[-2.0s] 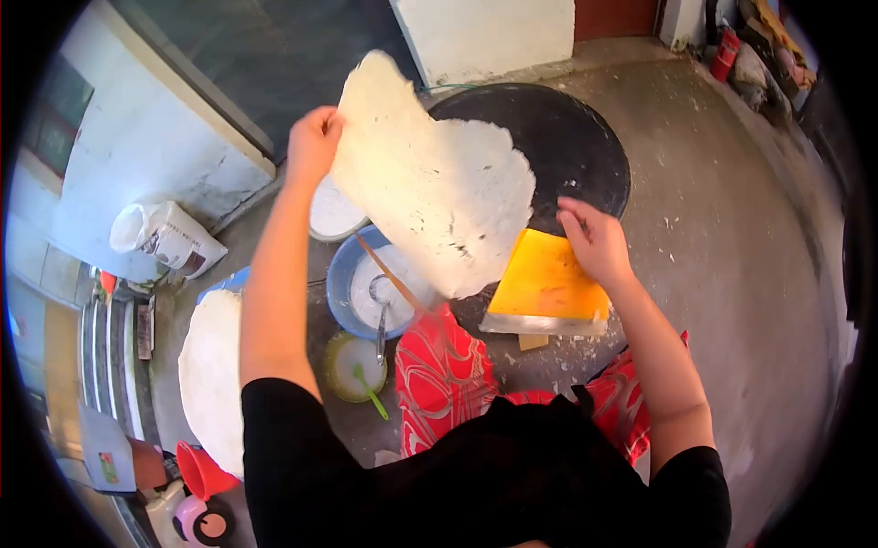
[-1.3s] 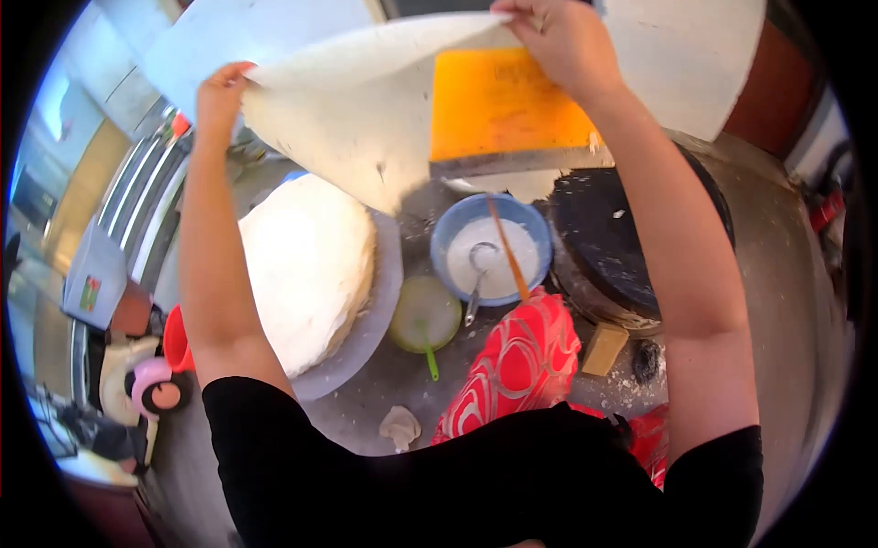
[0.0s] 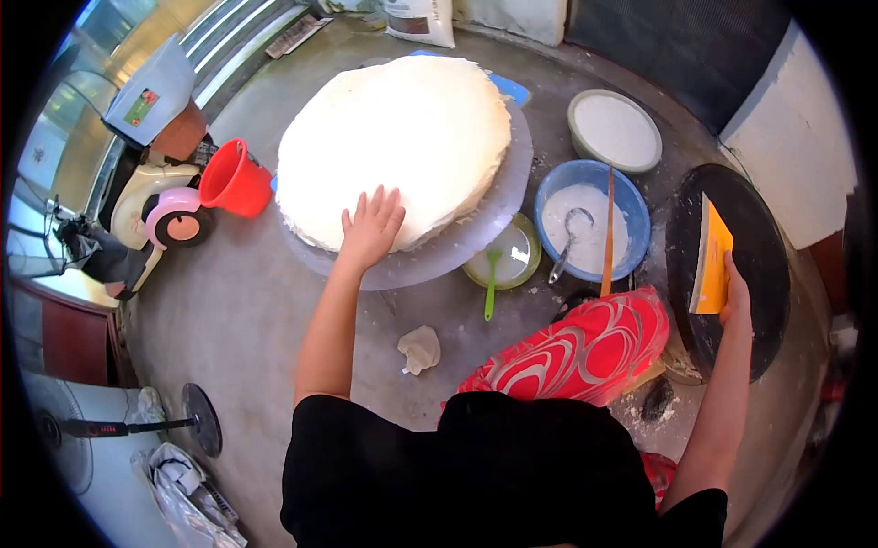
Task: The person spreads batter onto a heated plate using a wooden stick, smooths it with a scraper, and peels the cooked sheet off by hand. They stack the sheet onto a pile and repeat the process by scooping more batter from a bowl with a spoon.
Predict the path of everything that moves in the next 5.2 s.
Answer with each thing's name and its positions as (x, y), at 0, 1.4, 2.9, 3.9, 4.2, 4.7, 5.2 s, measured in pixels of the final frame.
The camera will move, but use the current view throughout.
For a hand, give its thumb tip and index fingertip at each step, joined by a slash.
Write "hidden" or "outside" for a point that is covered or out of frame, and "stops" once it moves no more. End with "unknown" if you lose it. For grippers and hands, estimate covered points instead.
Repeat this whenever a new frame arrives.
orange scraper with metal blade: (711, 256) (736, 331) (464, 142) stops
long wooden spreading stick: (609, 236) (609, 236) (612, 235) (743, 420) (753, 358) (723, 307) (626, 246)
green plastic spoon: (491, 284) (491, 284) (491, 284) (491, 284) (491, 284) (491, 284) (498, 263)
left hand: (402, 218)/(391, 192) (559, 269)/(575, 256) (467, 183)/(470, 179) (555, 256)/(560, 255) (561, 265)/(564, 264) (547, 264)/(549, 260) (501, 298)/(493, 278)
right hand: (728, 249)/(713, 255) (754, 333)/(761, 317) (603, 287)/(614, 294) (714, 426)/(719, 426) (704, 411)/(722, 402) (691, 383)/(706, 368) (667, 289)/(662, 271)

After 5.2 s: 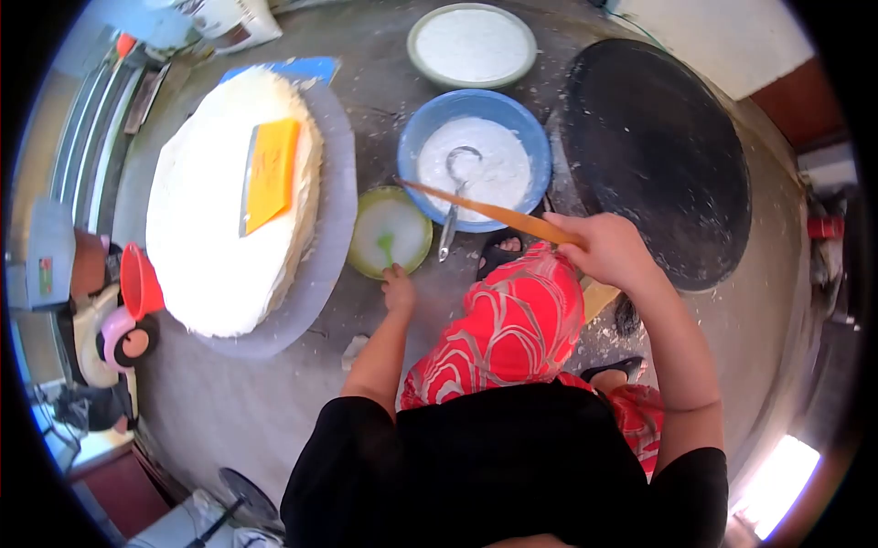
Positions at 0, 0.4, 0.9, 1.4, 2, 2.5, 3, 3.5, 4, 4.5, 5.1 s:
long wooden spreading stick: (494, 212) (438, 217) (450, 217) (548, 197) (621, 223) (623, 237) (619, 239) (620, 232) (616, 217) (659, 216) (656, 158)
green plastic spoon: (388, 252) (401, 251) (378, 245) (429, 297) stops
metal ladle spoon: (456, 199) (456, 199) (456, 199) (461, 197) (466, 188) (449, 190) (448, 180) (474, 213) (449, 172) (542, 87) (571, 108)
left hand: (410, 284)/(394, 266) (401, 289)/(405, 291) (388, 279)/(388, 280) (449, 215)/(465, 221) (448, 212)/(444, 212) (443, 219)/(436, 223) (430, 211)/(428, 217) (478, 222)/(488, 232) (444, 222)/(460, 225) (553, 133)/(572, 140) (583, 151)/(584, 141)
right hand: (571, 248)/(558, 223) (475, 218)/(462, 206) (501, 219)/(490, 204) (615, 268)/(616, 265) (660, 326)/(660, 318) (660, 336)/(661, 330) (658, 338)/(659, 332) (657, 331)/(657, 327) (660, 334)/(659, 323) (675, 328)/(679, 305) (682, 239)/(688, 209)

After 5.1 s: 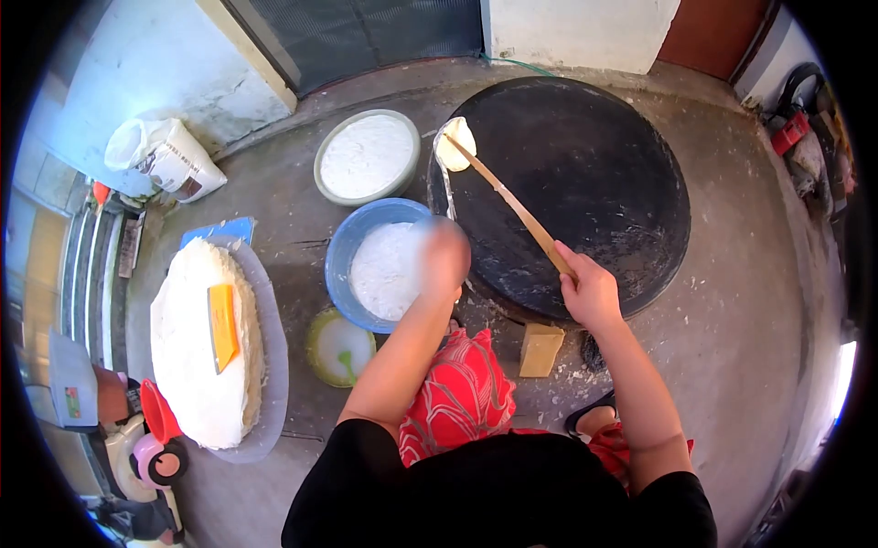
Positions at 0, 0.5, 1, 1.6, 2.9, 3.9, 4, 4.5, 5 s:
long wooden spreading stick: (519, 208) (534, 210) (526, 172) (517, 163) (545, 141) (555, 157) (603, 143) (596, 162) (608, 142)
metal ladle spoon: (447, 189) (451, 173) (443, 97) (385, 264) (393, 294) stops
left hand: (453, 233)/(454, 222) (453, 195)/(457, 197) (426, 127)/(458, 113) (375, 297)/(395, 286) (387, 319)/(402, 311) (382, 317)/(399, 310) stops
right hand: (567, 278)/(561, 247) (585, 281)/(580, 251) (573, 230)/(558, 203) (567, 224)/(558, 196) (565, 186)/(564, 161) (575, 221)/(582, 186) (612, 206)/(622, 177) (597, 225)/(612, 191) (609, 191)/(619, 167)

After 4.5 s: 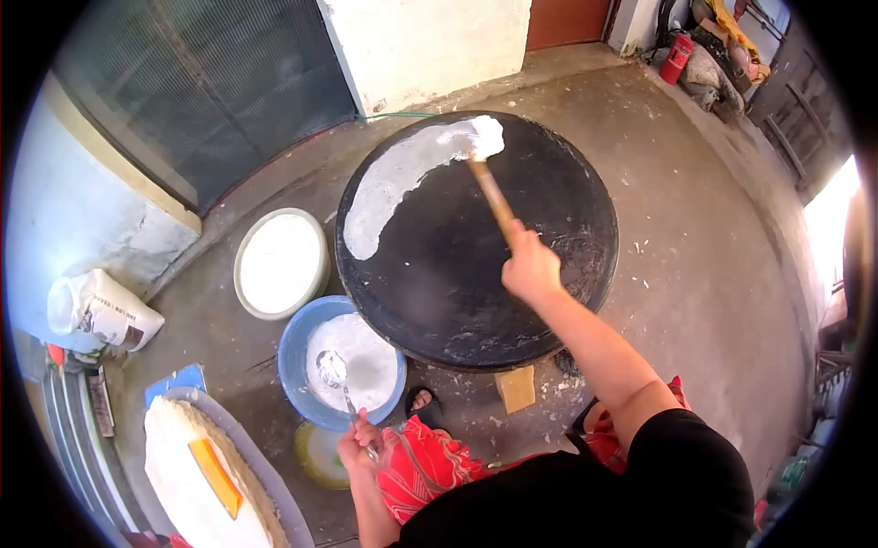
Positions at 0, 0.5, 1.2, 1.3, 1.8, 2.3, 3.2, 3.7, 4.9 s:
long wooden spreading stick: (494, 197) (500, 169) (569, 174) (562, 179) (551, 186) (516, 205) (481, 233) (470, 268) (473, 365)
metal ladle spoon: (346, 397) (347, 396) (312, 412) (308, 410) (343, 401) (334, 406) (329, 406) (330, 410) (316, 421)
left hand: (350, 421)/(361, 410) (349, 422)/(362, 412) (318, 439)/(328, 424) (315, 442)/(326, 425) (344, 429)/(360, 412) (336, 432)/(352, 415) (338, 436)/(352, 420) (336, 436)/(351, 421) (323, 443)/(339, 431)
right hand: (518, 259)/(520, 219) (518, 217)/(520, 189) (591, 202)/(583, 188) (589, 202)/(577, 191) (573, 211)/(562, 206) (551, 235)/(543, 226) (511, 256)/(503, 245) (514, 288)/(503, 275) (520, 406)/(517, 388)

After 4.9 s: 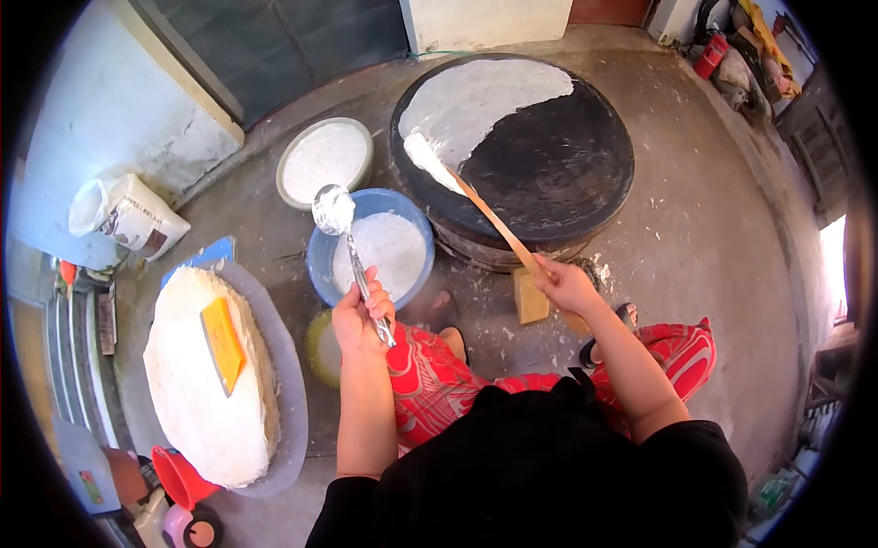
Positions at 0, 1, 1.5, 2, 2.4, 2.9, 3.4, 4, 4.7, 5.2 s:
long wooden spreading stick: (503, 230) (438, 195) (467, 222) (451, 219) (496, 235) (561, 211) (589, 206) (597, 237) (611, 164) (621, 155)
metal ladle spoon: (353, 255) (332, 269) (331, 271) (339, 270) (345, 269) (359, 261) (370, 251) (388, 245) (413, 230) (421, 214)
left hand: (353, 282)/(373, 267) (333, 295)/(351, 280) (333, 295)/(350, 282) (338, 291)/(357, 279) (342, 287)/(361, 276) (354, 281)/(377, 271) (364, 273)/(387, 262) (380, 266)/(403, 255) (406, 252)/(427, 238) (413, 241)/(432, 229)
right hand: (542, 274)/(540, 261) (438, 254)/(448, 215) (461, 294)/(481, 252) (464, 287)/(467, 244) (504, 294)/(507, 251) (568, 280)/(573, 245) (604, 268)/(603, 241) (627, 275)/(619, 253) (640, 200)/(631, 181) (655, 173)/(643, 158)

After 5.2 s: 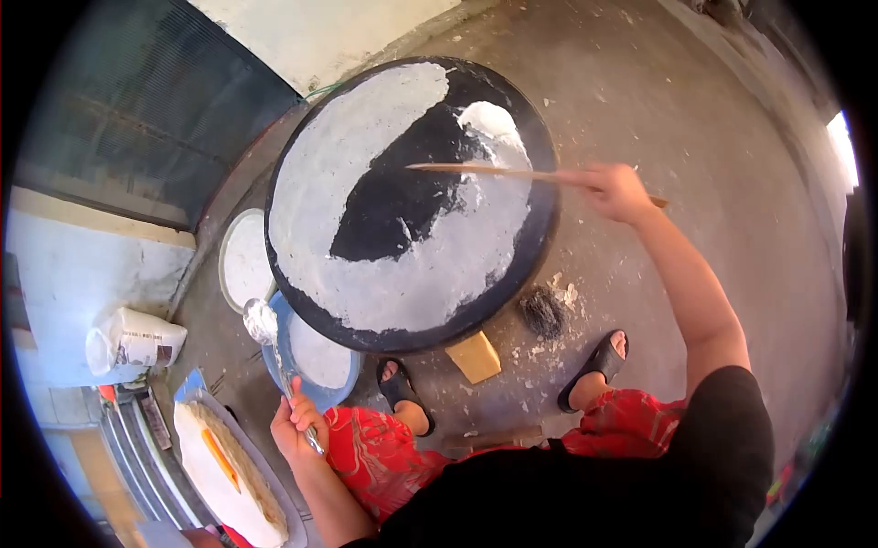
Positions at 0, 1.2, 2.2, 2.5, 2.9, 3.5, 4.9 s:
long wooden spreading stick: (528, 174) (506, 133) (413, 200) (445, 183) (432, 269) (394, 274) (515, 165)
metal ladle spoon: (281, 367) (276, 369) (270, 393) (268, 393) (268, 398) (267, 399) (276, 394)
left hand: (282, 396)/(295, 379) (279, 401)/(292, 384) (279, 417)/(289, 403) (277, 417)/(286, 403) (276, 419)/(285, 407) (275, 419)/(285, 408) (279, 414)/(292, 401)
right hand: (591, 181)/(563, 166) (535, 151)/(524, 139) (449, 221)/(441, 210) (488, 234)/(482, 222) (479, 282)/(460, 262) (458, 334)/(438, 300) (555, 218)/(547, 192)

